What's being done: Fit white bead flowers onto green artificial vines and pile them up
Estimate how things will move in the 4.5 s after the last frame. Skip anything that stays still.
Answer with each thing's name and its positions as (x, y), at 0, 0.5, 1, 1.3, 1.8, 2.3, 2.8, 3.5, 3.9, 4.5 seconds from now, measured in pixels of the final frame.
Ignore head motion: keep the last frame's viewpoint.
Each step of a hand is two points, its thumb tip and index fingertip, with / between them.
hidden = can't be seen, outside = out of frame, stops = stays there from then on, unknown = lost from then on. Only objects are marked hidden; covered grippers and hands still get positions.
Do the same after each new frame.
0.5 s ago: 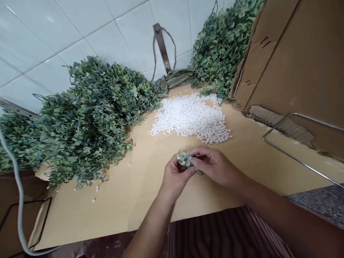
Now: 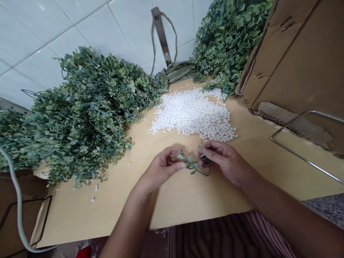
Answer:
green artificial vine sprig: (192, 162) (194, 162) (196, 164) (197, 163) (202, 168) stops
small white bead flower: hidden hidden (181, 130) (182, 141) (194, 153) (194, 152) stops
left hand: (190, 167)/(184, 156) (180, 133)/(180, 134) (180, 132)/(181, 133) (185, 142)/(183, 141) (195, 153)/(196, 149) (197, 153)/(194, 151) (196, 154)/(196, 151) (198, 154)/(196, 150) (199, 154)/(196, 151) (200, 155)/(197, 154)
right hand: (201, 150)/(202, 154) (196, 155)/(200, 160) (196, 157)/(203, 164) (197, 156)/(201, 163) (196, 156)/(197, 163) (200, 154)/(202, 163) (199, 156)/(199, 164) stops

